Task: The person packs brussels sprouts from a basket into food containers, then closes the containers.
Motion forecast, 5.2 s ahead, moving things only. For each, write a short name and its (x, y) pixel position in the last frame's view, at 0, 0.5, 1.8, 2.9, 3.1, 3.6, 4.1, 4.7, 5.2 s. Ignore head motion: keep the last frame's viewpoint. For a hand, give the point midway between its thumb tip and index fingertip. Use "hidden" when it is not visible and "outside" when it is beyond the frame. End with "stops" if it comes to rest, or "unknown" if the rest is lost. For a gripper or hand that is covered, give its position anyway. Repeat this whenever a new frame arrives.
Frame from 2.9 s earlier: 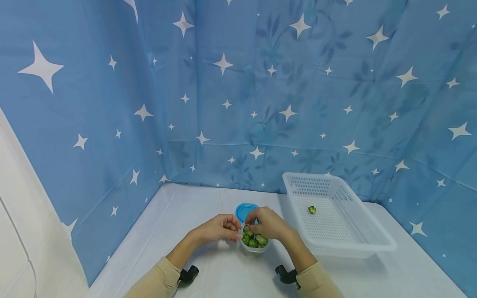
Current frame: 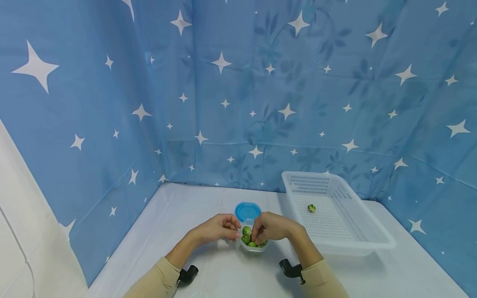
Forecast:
green brussels sprout: (312, 209) (312, 209) (312, 209) (311, 213) (311, 213) (286, 183) (255, 215) (254, 237) (252, 236)
right hand: (258, 244) (257, 212) (298, 181) (311, 205) (313, 212) (288, 186) (258, 219) (257, 238) (257, 238)

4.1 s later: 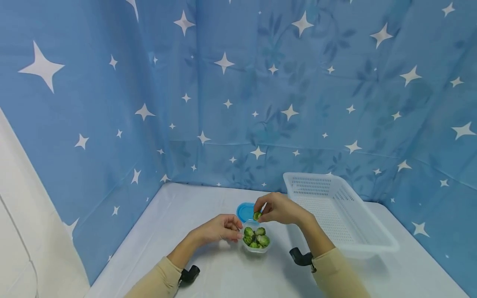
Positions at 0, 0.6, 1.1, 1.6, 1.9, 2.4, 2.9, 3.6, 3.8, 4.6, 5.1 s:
green brussels sprout: (257, 216) (256, 238) (254, 237) (255, 237) (254, 236) (254, 236) (255, 236) (254, 222) (253, 224) stops
right hand: (260, 219) (259, 239) (258, 239) (260, 239) (259, 239) (259, 239) (259, 239) (259, 225) (256, 227) stops

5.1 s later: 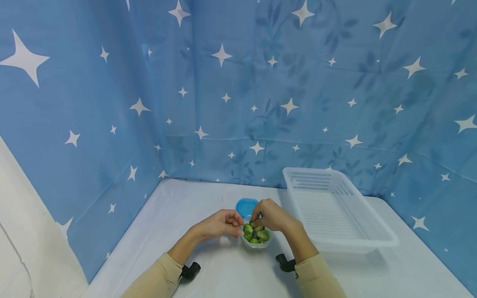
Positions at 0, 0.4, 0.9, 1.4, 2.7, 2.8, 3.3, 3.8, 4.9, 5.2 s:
blue translucent container lid: (248, 208) (248, 208) (248, 208) (250, 208) (255, 226) stops
left hand: (246, 231) (246, 230) (244, 208) (241, 207) (251, 219) (252, 219) (255, 224) stops
right hand: (255, 225) (256, 220) (256, 195) (263, 204) (267, 215) (267, 216) (266, 219) (265, 221) (262, 222) (260, 218)

